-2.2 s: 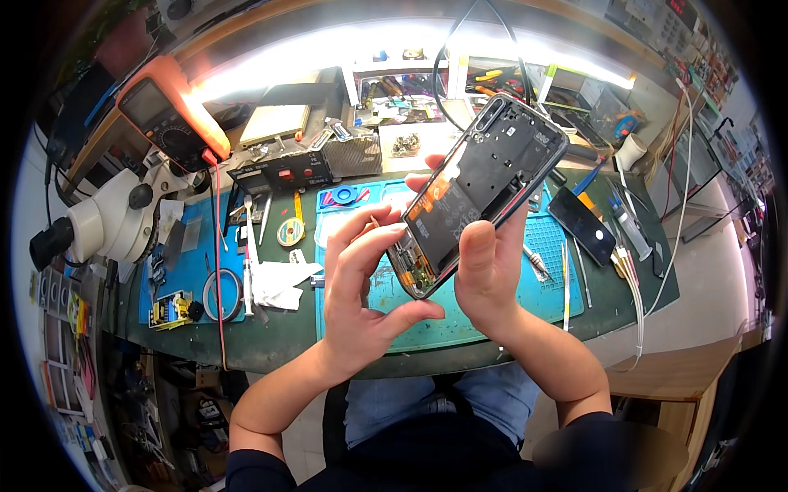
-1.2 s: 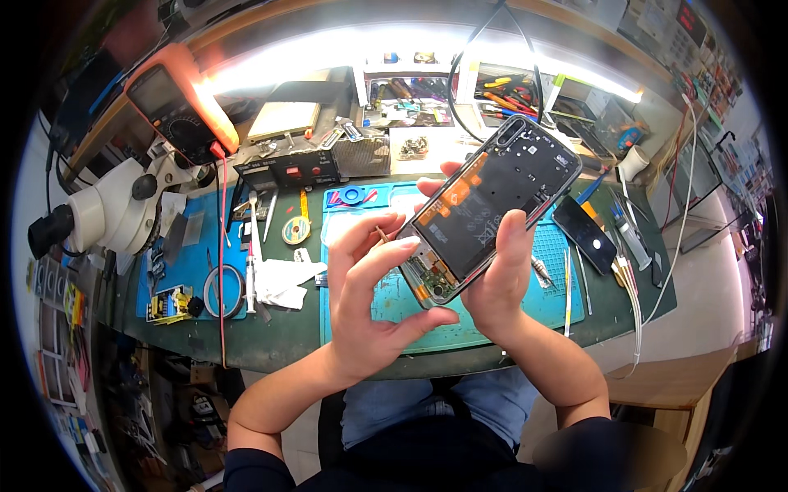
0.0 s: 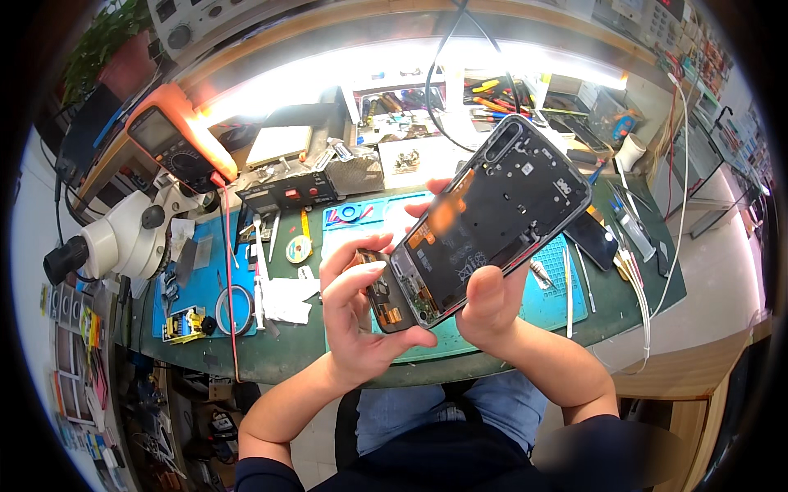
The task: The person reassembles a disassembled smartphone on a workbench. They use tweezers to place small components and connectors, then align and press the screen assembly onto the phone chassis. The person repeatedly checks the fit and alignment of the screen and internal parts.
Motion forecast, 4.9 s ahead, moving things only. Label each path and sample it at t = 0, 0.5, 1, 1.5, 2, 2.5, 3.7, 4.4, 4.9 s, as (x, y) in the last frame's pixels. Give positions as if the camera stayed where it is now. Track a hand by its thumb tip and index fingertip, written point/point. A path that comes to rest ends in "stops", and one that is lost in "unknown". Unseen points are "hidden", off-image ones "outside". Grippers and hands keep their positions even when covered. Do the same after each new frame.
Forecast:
opened smartphone chassis: (488, 219) (480, 211) (482, 209) (464, 194) (451, 193) (464, 187) (456, 304) stops
black screen panel with orange flex cable: (387, 295) (403, 292) (415, 284) (424, 277) (422, 269) (432, 276) (369, 295) (366, 302) (377, 318)
left hand: (440, 354)/(376, 264) (442, 355)/(396, 255) (442, 340)/(407, 248) (452, 328)/(421, 238) (455, 326)/(419, 229) (461, 323)/(415, 219) (403, 337)/(372, 242) (398, 342)/(362, 244) (395, 341)/(392, 278)
right hand: (493, 279)/(465, 167) (427, 303)/(460, 167) (445, 307)/(465, 167) (411, 294)/(453, 151) (411, 301)/(443, 156) (421, 267)/(454, 150) (486, 354)/(472, 342) (446, 362)/(431, 337) (445, 365)/(431, 338)

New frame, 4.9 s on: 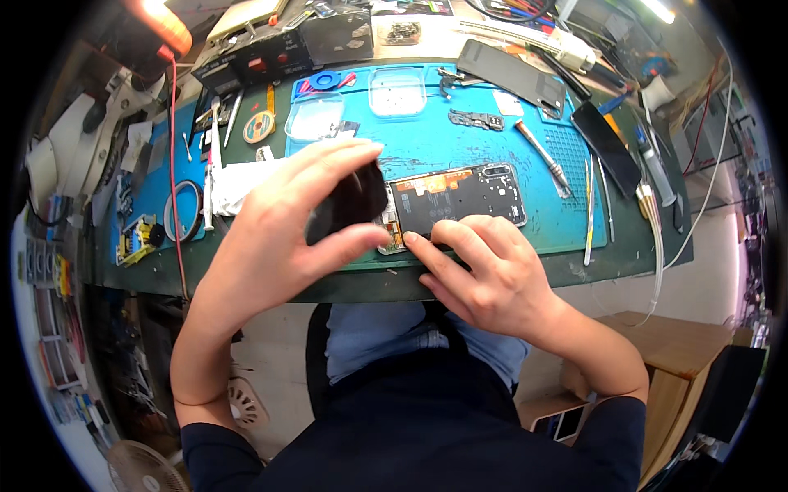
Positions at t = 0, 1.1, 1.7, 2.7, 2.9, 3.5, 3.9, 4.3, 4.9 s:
opened smartphone chassis: (451, 204) (451, 204) (451, 204) (451, 204) (451, 204) (447, 208) (480, 190) (438, 162) (418, 84)
black screen panel with orange flex cable: (348, 204) (344, 264) (371, 206) (394, 213) (388, 213) (323, 161) (325, 149) (318, 143) (335, 147)
left hand: (373, 238)/(374, 149) (363, 227)/(393, 191) (340, 232)/(399, 156) (365, 235)/(429, 130) (374, 237)/(418, 135) (355, 179)/(367, 91) (330, 134)/(337, 64) (327, 142)/(316, 77) (316, 165)/(289, 129)
right hand: (434, 278)/(420, 240) (410, 243)/(429, 213) (404, 238)/(380, 222) (418, 233)/(395, 234) (419, 221)/(397, 219) (493, 238)/(472, 170) (501, 225)/(493, 125) (401, 228)/(467, 45) (352, 236)/outside

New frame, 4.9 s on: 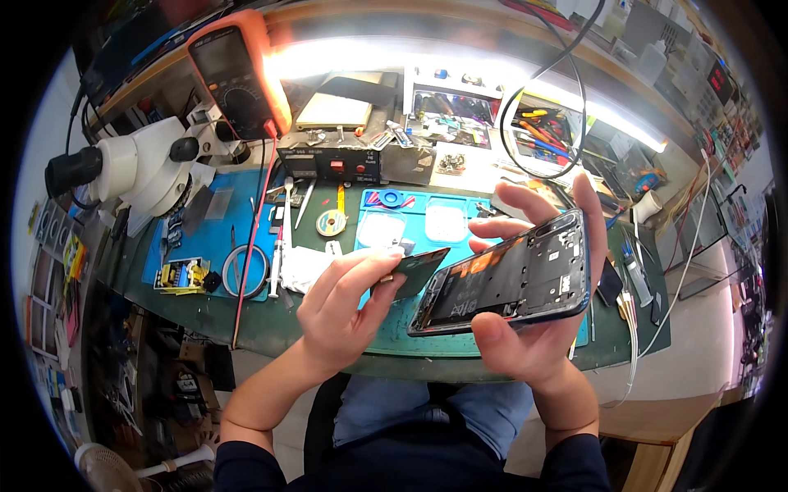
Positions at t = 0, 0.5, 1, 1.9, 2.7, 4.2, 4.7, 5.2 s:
opened smartphone chassis: (502, 278) (498, 288) (520, 294) (501, 321) (474, 313) (446, 271) (454, 273) (433, 249)
black screen panel with orange flex cable: (416, 271) (416, 305) (403, 271) (387, 229) (549, 218) (540, 212) stops
small thin metal pry blade: hidden hidden hidden hidden hidden (556, 296) (538, 277) (502, 210)
left hand: (395, 277)/(392, 253) (411, 303)/(429, 269) (423, 319)/(452, 284) (380, 218)/(384, 201) (461, 279)/(462, 245) (426, 284)/(417, 253) (438, 285)/(429, 262) (421, 251)/(417, 226)
right hand: (466, 339)/(581, 171) (463, 321)/(603, 188) (486, 328)/(634, 197) (484, 304)/(470, 271) (561, 205)/(556, 199) (553, 310)/(557, 290) (546, 285)/(547, 272) (505, 222)/(508, 217)

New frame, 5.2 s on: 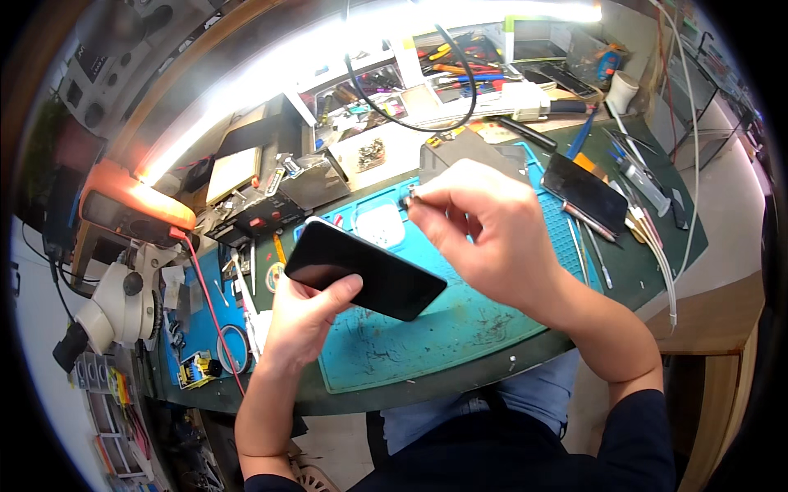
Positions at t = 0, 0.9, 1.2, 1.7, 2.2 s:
opened smartphone chassis: (364, 271) (349, 285) stops
small thin metal pry blade: (408, 200) (397, 264) (398, 265) (399, 267) (387, 264)
left hand: (354, 277)/(348, 248) (328, 299)/(326, 270) (326, 299)/(326, 273) (326, 299)/(324, 270) (333, 302)/(323, 269)
right hand: (417, 213)/(420, 204) (408, 271)/(421, 268) (409, 273)/(420, 270) (411, 274)/(426, 274) (400, 273)/(412, 268)

